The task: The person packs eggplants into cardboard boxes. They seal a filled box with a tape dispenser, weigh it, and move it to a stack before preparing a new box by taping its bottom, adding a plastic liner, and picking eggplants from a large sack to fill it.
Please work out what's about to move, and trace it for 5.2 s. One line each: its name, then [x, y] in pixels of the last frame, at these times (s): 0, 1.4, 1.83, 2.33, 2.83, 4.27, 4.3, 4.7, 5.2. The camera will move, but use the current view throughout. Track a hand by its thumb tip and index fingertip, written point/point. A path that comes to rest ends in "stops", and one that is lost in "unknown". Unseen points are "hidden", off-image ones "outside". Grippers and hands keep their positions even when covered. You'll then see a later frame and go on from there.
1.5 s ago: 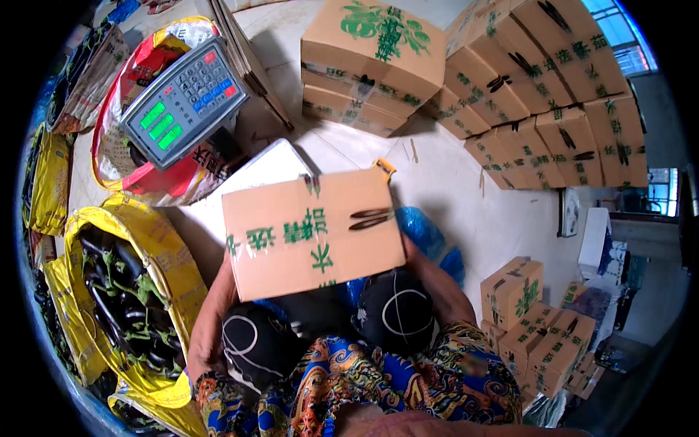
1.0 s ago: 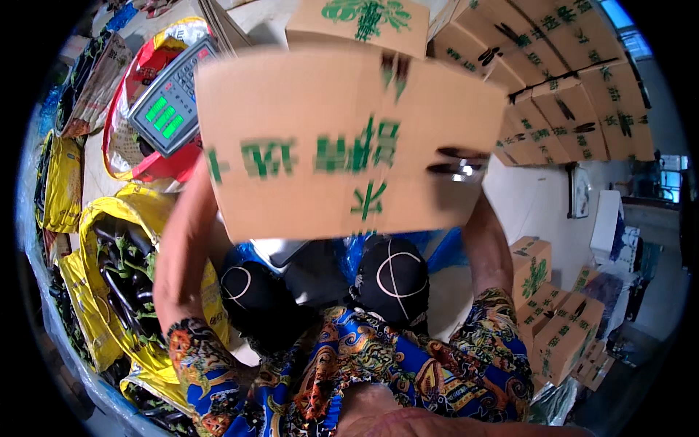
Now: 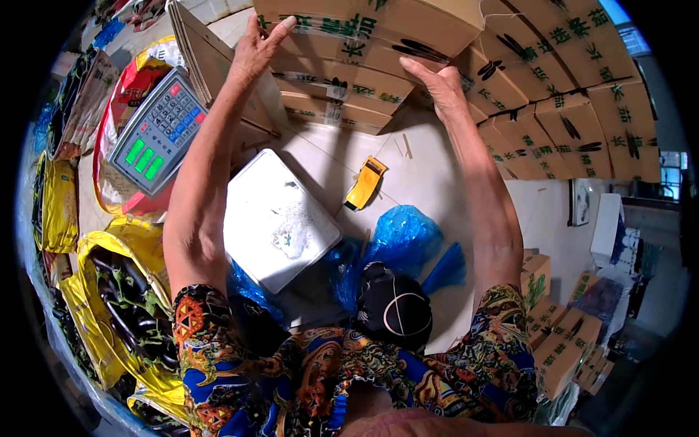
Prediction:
sealed cardboard box with green print: [366, 24] [280, 88] stops
empty folding cardboard box: [224, 71] [211, 83] [249, 145] [273, 158] [199, 367] [195, 310] [196, 310] [204, 315] [194, 331]
left hand: [290, 25]/[277, 16] [213, 115]/[211, 85] [226, 200]/[229, 186] [218, 264]/[220, 251] [154, 250]/[144, 214] [165, 272]/[149, 276] [166, 273]/[151, 278] [214, 283]/[190, 285] [207, 258]/[206, 266]
right hand: [403, 64]/[407, 51] [245, 74]/[257, 65] [319, 141]/[320, 116] [389, 201]/[393, 171] [304, 329]/[297, 311] [192, 182]/[209, 166] [191, 185]/[208, 169] [208, 189]/[220, 174] [297, 236]/[297, 232]

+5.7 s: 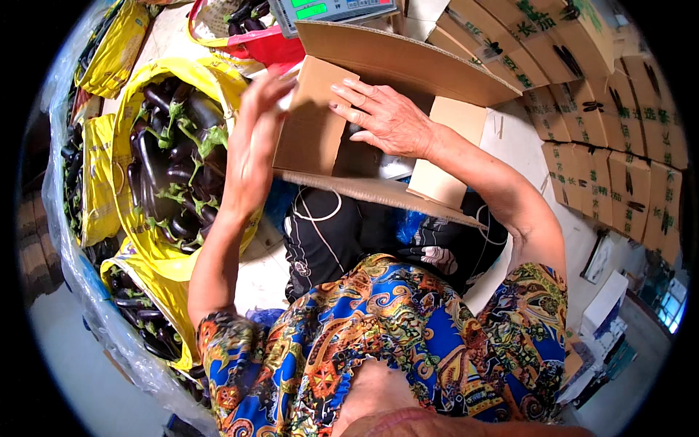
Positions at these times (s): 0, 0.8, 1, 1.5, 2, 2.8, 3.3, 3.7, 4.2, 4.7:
empty folding cardboard box: [388, 131] [372, 126] [377, 130] [374, 134] [370, 155] [373, 139] [394, 129] [392, 142] stops
yellow tape dispenser: hidden hidden hidden [487, 133] [459, 148] [545, 126] [444, 87] [453, 91] [459, 95] [453, 96]
left hand: [274, 111]/[275, 69] [293, 52]/[304, 40] [314, 68]/[313, 50] [309, 65]/[302, 56] [288, 69]/[288, 65] [297, 65]/[295, 65] [344, 61]/[333, 53] [442, 28]/[443, 14] [423, 1]/outside [397, 33]/[405, 28]
right hand: [358, 138]/[333, 104] [388, 168]/[397, 99] [382, 165]/[388, 102] [411, 113]/[432, 78] [448, 152]/[465, 123] [541, 138]/[538, 120] [449, 112]/[465, 66] [443, 118]/[468, 76] [449, 125]/[477, 76] [441, 131]/[472, 84]

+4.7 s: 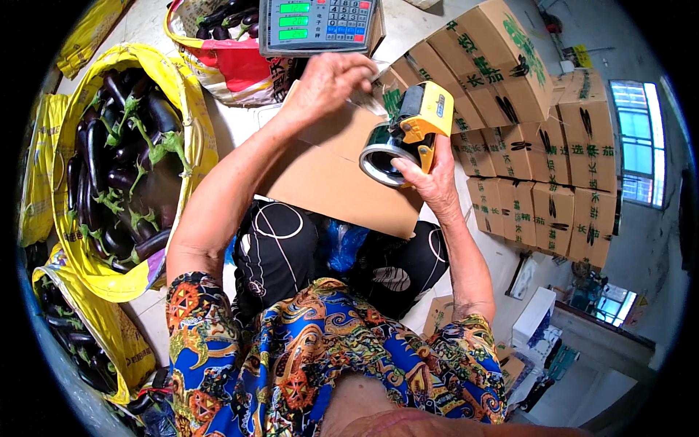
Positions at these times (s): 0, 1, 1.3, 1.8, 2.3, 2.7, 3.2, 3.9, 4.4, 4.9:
empty folding cardboard box: [341, 169] [341, 169] [341, 169] [341, 169] [320, 175] [325, 174] [328, 178] [317, 184] [317, 165] [318, 164]
yellow tape dispenser: [407, 133] [371, 123] [357, 127] [343, 132] [322, 132] [328, 135] [336, 137] [328, 140] [402, 187] [400, 203]
left hand: [366, 76]/[371, 73] [332, 108]/[326, 124] [302, 99]/[296, 119] [230, 120]/[228, 135] [260, 135]/[260, 146] [272, 138]/[272, 150] [280, 112]/[290, 110] [317, 91]/[313, 73] [270, 92]/[273, 80] [258, 83]/[258, 67]
right hand: [392, 162]/[420, 126] [365, 164]/[392, 111] [360, 175]/[386, 110] [355, 174]/[372, 116] [339, 172]/[356, 113] [347, 164]/[355, 115] [348, 165]/[358, 114] [344, 168]/[353, 117] [412, 207]/[423, 175] [401, 219]/[414, 189]

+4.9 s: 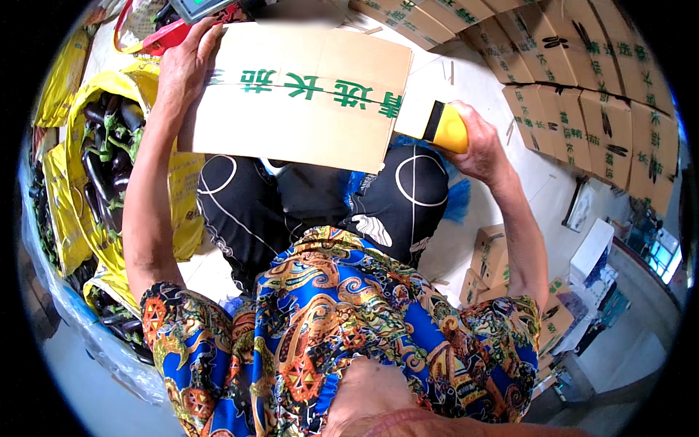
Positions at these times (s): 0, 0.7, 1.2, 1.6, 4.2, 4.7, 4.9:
empty folding cardboard box: [295, 96] [292, 96] [302, 91] [303, 90] [324, 108] stops
yellow tape dispenser: [434, 123] [408, 121] [408, 116] stops
left hand: [215, 32]/[214, 17] [206, 35]/[204, 23] [204, 33]/[203, 27] [198, 32]/[197, 25] [181, 349]/[118, 325] [212, 316]/[183, 281] [231, 278]/[215, 211]
right hand: [438, 143]/[449, 105] [420, 142]/[425, 112] [406, 110]/[416, 111] [411, 56]/[388, 42] [400, 153]/[398, 115] [389, 113]/[396, 74] [504, 184]/[557, 155]

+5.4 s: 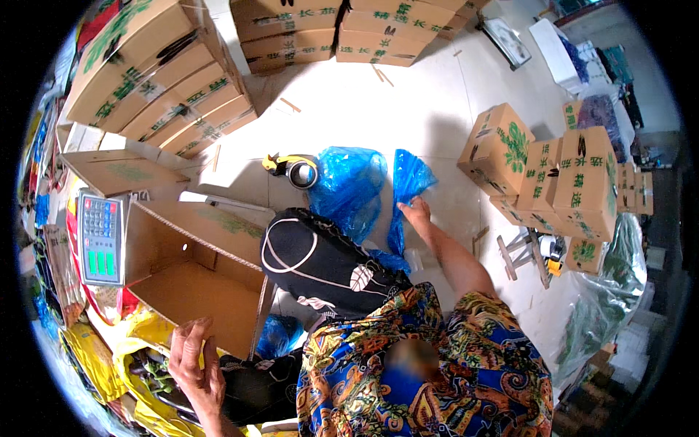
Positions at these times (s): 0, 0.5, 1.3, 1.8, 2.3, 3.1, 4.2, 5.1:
blue plastic liner bag: [410, 191] [376, 194] [385, 89] [202, 171] [245, 233] [280, 283] [227, 286] [204, 290]
left hand: [209, 343]/[205, 323] [210, 312]/[208, 296] [336, 193]/[334, 180] [133, 283]/[139, 285] [143, 296]/[131, 266] [248, 290]/[244, 286] [187, 329]/[179, 312] [119, 347]/[121, 340]
right hand: [397, 203]/[408, 202] [389, 172]/[383, 171] [453, 13]/[416, 17] [277, 5]/[257, 2] [349, 345]/[311, 312] [323, 368]/[313, 359] [157, 295]/[155, 283] [163, 170]/[158, 183]

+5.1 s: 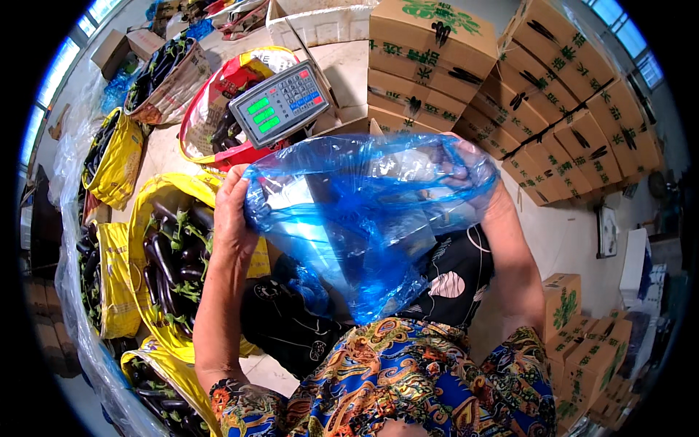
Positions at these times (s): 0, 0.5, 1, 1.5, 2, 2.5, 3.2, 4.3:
empty folding cardboard box: [344, 191] [344, 191] [344, 191] [342, 184] [351, 198] [328, 195] stops
blue plastic liner bag: [366, 219] [365, 225] [366, 236] [350, 251] [367, 258] [333, 244] [329, 222] [344, 196]
left hand: [249, 172]/[257, 171] [252, 168]/[253, 178] [271, 172]/[272, 182] [291, 205]/[299, 205] [307, 212]/[313, 232] [265, 208]/[265, 210] [218, 163]/[229, 169] [261, 202]/[260, 203]
right hand: [451, 138]/[433, 137] [472, 169]/[471, 169] [430, 185]/[427, 177] [403, 174]/[392, 182] [391, 209]/[390, 220] [421, 156]/[422, 162] [451, 156]/[444, 157] [431, 154]/[431, 154]

